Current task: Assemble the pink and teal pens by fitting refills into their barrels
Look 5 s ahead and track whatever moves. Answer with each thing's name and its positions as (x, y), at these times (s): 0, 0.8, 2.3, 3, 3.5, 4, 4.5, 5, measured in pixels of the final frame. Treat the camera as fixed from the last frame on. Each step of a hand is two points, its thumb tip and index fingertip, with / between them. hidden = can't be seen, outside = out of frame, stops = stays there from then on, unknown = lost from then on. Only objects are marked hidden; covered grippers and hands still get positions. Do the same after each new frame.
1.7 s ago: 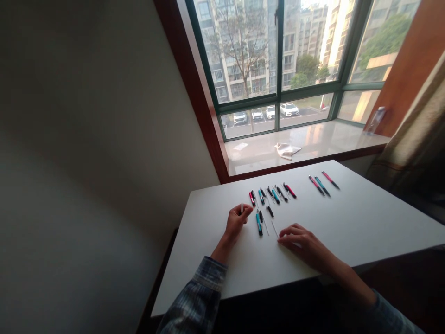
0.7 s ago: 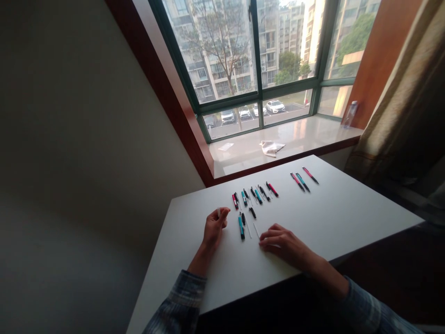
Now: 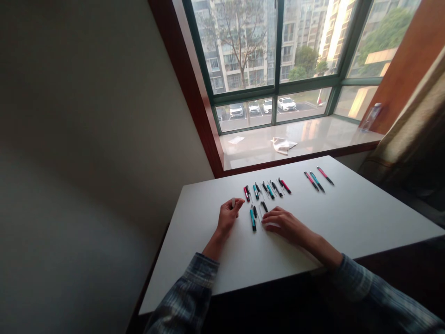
clear pen barrel with black end: (233, 204) (244, 212) (239, 204) (246, 208) (254, 203) (278, 211) (270, 219) (269, 222)
left hand: (245, 199)/(244, 206) (256, 214)/(247, 222) (240, 199)/(242, 194) (241, 199)/(238, 199) (250, 208)/(248, 207) (250, 206)/(248, 207) (253, 208)/(251, 208) (256, 213)/(255, 214)
right hand: (265, 229)/(259, 226) (252, 218)/(247, 213) (265, 210)/(258, 200) (249, 216)/(252, 209) (260, 199)/(259, 195) (281, 212)/(276, 208) (275, 226)/(268, 222) (253, 214)/(254, 211)

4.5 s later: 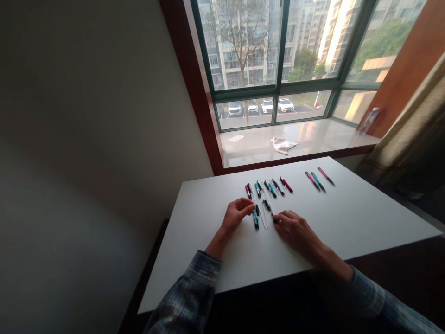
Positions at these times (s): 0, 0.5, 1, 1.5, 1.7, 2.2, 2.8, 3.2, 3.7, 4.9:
teal pen: (318, 181) (318, 181) (318, 181) (318, 181) (318, 181) (317, 181) (292, 166) (242, 199) (247, 199) (253, 201)
left hand: (257, 206)/(254, 206) (261, 210)/(259, 211) (255, 201)/(255, 199) (254, 201)/(253, 200) (254, 201)/(252, 200) (252, 199)/(251, 200) (241, 194)/(242, 195) (246, 200)/(240, 190) (247, 201)/(249, 199) (252, 202)/(255, 208)
right hand: (278, 224)/(271, 220) (258, 211)/(258, 208) (269, 207)/(267, 207) (267, 214)/(265, 214) (273, 207)/(270, 207) (323, 190)/(327, 191) (308, 162)/(308, 162) (253, 191)/(253, 192) (254, 194)/(253, 194) (260, 195)/(260, 196)

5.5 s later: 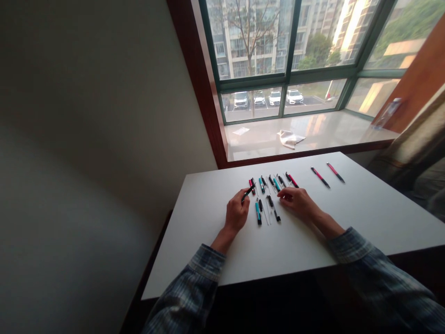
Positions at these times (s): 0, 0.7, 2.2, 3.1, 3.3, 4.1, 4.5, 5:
teal pen: (245, 195) (255, 197) (255, 196) (256, 197) (256, 198) (250, 193) stops
black pen grip section: hidden hidden (260, 190) (261, 191) (260, 194) (281, 182) (293, 205) (283, 201)
left hand: (248, 196)/(253, 190) (257, 198)/(257, 205) (253, 197)/(256, 206) (256, 196)/(258, 207) (256, 196)/(259, 207) (253, 194)/(258, 196) stops
right hand: (281, 199)/(277, 199) (257, 187)/(269, 198) (262, 191)/(261, 179) (263, 191)/(262, 178) (263, 191)/(262, 178) (280, 178)/(279, 168) (291, 209)/(289, 205) (289, 207)/(280, 187)

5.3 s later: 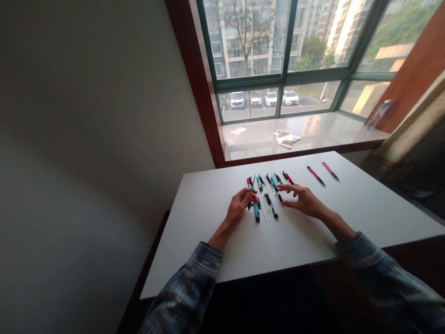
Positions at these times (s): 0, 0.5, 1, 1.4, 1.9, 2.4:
teal pen: (251, 191) (249, 196) (243, 191) stops
thin white pen refill: (254, 181) (254, 190) (259, 187) (271, 217) (286, 219) (289, 223)
left hand: (254, 191)/(257, 194) (260, 198)/(260, 196) (252, 191)/(255, 192) (254, 194)/(254, 195) stops
right hand: (282, 202)/(276, 186) (256, 193)/(254, 191) (266, 188)/(262, 186) (266, 212)/(266, 209) (290, 218)/(287, 217) (303, 241)/(293, 240)

